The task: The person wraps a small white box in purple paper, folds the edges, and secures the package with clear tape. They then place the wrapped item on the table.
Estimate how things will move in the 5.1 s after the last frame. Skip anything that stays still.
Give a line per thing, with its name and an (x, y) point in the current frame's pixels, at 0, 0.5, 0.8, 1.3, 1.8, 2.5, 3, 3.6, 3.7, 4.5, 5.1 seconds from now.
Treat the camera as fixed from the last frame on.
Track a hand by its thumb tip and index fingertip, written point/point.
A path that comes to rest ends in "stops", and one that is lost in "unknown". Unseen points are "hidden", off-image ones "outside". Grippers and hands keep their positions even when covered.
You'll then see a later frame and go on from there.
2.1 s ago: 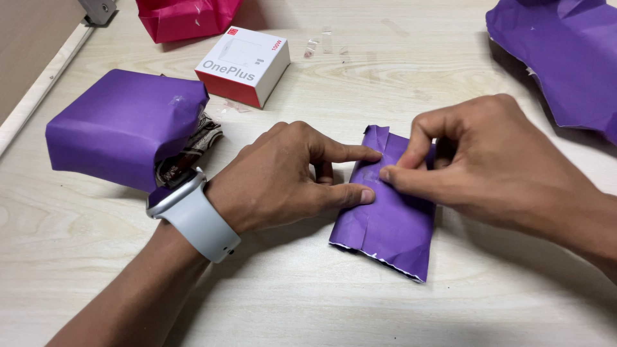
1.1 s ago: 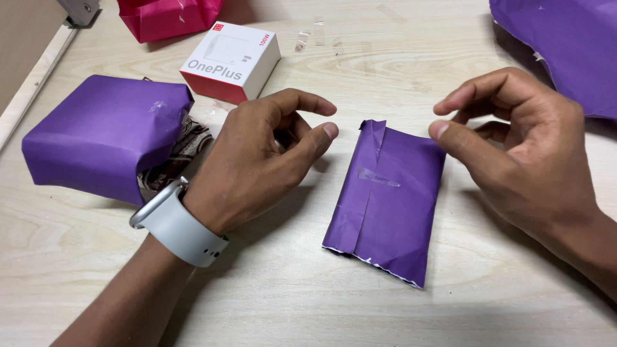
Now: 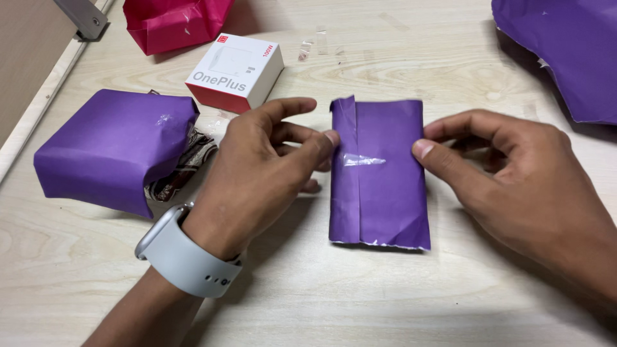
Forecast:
small flat purple paper package: (379, 173) (385, 95) (399, 69) (410, 63) (407, 98) (407, 109) (405, 112) (404, 135) (404, 136) (408, 130) (402, 131)
left hand: (335, 139)/(313, 106) (337, 98)/(328, 62) (353, 84)/(345, 44) (366, 84)/(355, 37) (371, 77)/(335, 31) (374, 92)/(352, 55) (375, 92)/(356, 53) (375, 104)/(371, 74) (377, 102)/(372, 75) (377, 102)/(372, 60) (351, 70)/(362, 82)
right hand: (422, 157)/(426, 148) (433, 104)/(438, 65) (433, 102)/(435, 58) (433, 103)/(438, 61) (460, 91)/(453, 54) (452, 87)/(449, 55) (447, 92)/(439, 66) (443, 100)/(433, 89) (442, 100)/(433, 90) (447, 98)/(427, 80) (433, 99)/(416, 77)

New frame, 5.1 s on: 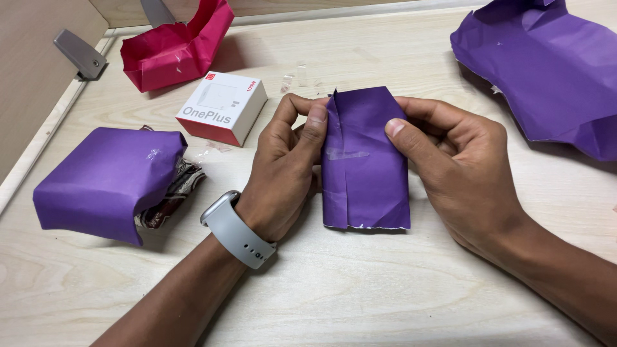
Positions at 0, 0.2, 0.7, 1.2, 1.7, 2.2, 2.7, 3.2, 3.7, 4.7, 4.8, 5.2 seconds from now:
small flat purple paper package: (365, 159) (363, 159) (361, 162) (366, 162) (366, 148) (366, 149) (372, 147) (374, 148) (383, 146) (382, 150) stops
left hand: (322, 108)/(334, 116) (322, 107)/(332, 112) (324, 107)/(342, 113) (325, 107)/(341, 120) (327, 91)/(337, 108) (322, 94)/(330, 111) (334, 87)/(333, 110) (339, 94)/(372, 92) (344, 97)/(345, 97) (338, 95)/(330, 108) (341, 91)/(337, 84) (344, 98)/(380, 101)
right hand: (393, 130)/(379, 111) (390, 132)/(379, 111) (386, 133)/(376, 113) (394, 128)/(379, 115) (396, 104)/(383, 96) (396, 105)/(412, 54) (403, 104)/(394, 72) (409, 105)/(401, 71) (414, 102)/(409, 68) (422, 94)/(407, 70) (427, 104)/(408, 83) (420, 102)/(406, 78)

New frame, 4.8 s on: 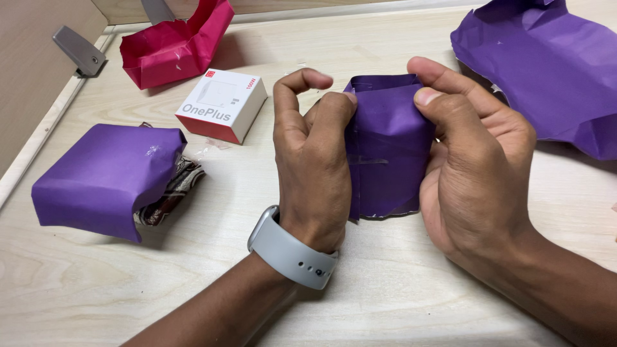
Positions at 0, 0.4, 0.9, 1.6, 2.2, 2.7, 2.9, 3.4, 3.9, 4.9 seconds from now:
small flat purple paper package: (387, 149) (388, 152) (389, 153) (390, 153) (390, 154) (391, 151) (394, 147) (390, 143) (383, 135) (371, 157)
left hand: (347, 90)/(343, 83) (351, 97)/(387, 101) (358, 103)/(378, 88) (350, 102)/(386, 96) (362, 107)/(382, 91) (363, 110)/(382, 87) (367, 117)/(383, 86) (365, 117)/(386, 82) (365, 94)/(378, 64) (366, 105)/(366, 97)
right hand: (434, 104)/(415, 82) (427, 103)/(413, 78) (423, 102)/(411, 79) (426, 104)/(411, 83) (427, 106)/(414, 83) (437, 105)/(421, 119) (434, 103)/(435, 111) (429, 98)/(394, 91) (430, 85)/(389, 80) (400, 108)/(380, 99)

